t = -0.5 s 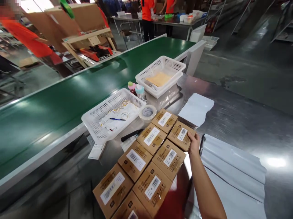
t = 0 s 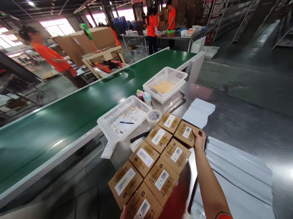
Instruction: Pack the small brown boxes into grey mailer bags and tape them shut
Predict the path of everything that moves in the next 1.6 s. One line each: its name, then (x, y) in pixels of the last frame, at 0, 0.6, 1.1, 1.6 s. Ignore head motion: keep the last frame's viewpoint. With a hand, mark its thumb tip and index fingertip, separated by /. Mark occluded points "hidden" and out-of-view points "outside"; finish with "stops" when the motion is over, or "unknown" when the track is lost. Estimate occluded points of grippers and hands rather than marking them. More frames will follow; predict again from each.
pair of small brown boxes: hidden (136, 194) (132, 196) outside
right hand: (194, 131)/(199, 130) (199, 151)/(201, 151) (145, 214)/(154, 208) outside

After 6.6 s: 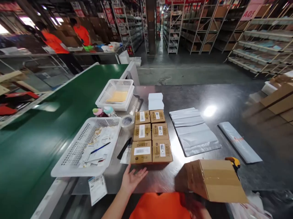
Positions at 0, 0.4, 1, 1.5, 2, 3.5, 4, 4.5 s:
pair of small brown boxes: (214, 180) (212, 183) (212, 183) (210, 178) (217, 180) (219, 186) stops
block of six small brown boxes: (151, 137) (152, 138) (143, 140) stops
yellow and black tape dispenser: (233, 164) (233, 164) (233, 164) (233, 164) (233, 164) (231, 176) (278, 176) (287, 179)
left hand: (134, 163)/(137, 167) (140, 158)/(142, 157) (176, 176)/(174, 170) (215, 189)/(213, 175) (222, 185)/(220, 175) unknown
right hand: (186, 196)/(188, 195) (163, 156)/(168, 156) (271, 180)/(256, 175) (200, 146)/(196, 143) (198, 136)/(198, 138) (225, 182)/(225, 184) (265, 177)/(267, 178) (267, 153)/(268, 144)

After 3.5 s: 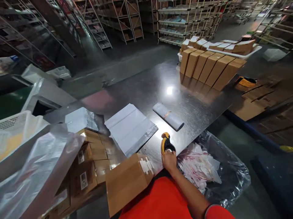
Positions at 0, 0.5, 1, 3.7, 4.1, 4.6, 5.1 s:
grey mailer bag: hidden hidden hidden (94, 130) (109, 153) (106, 168) (107, 166)
yellow and black tape dispenser: (167, 146) (195, 124) stops
right hand: (163, 155)/(165, 155) (189, 129)/(191, 129) (147, 127)/(147, 117) (130, 135)/(130, 139) (138, 147)/(141, 152) (149, 180)/(149, 185) (147, 179)/(147, 182)

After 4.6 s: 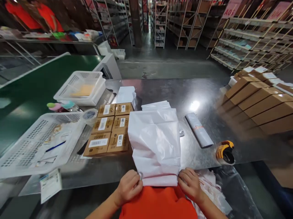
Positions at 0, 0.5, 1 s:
right hand: (181, 177)/(178, 182) (178, 175)/(175, 178) (179, 188)/(181, 190)

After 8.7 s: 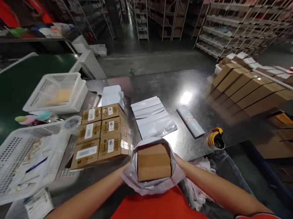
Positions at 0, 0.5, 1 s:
pair of small brown boxes: (154, 163) (154, 152) (154, 150)
grey mailer bag: (153, 173) (152, 164) (151, 158)
right hand: (162, 150)/(159, 157) (171, 146)/(172, 137) (176, 147)/(177, 137)

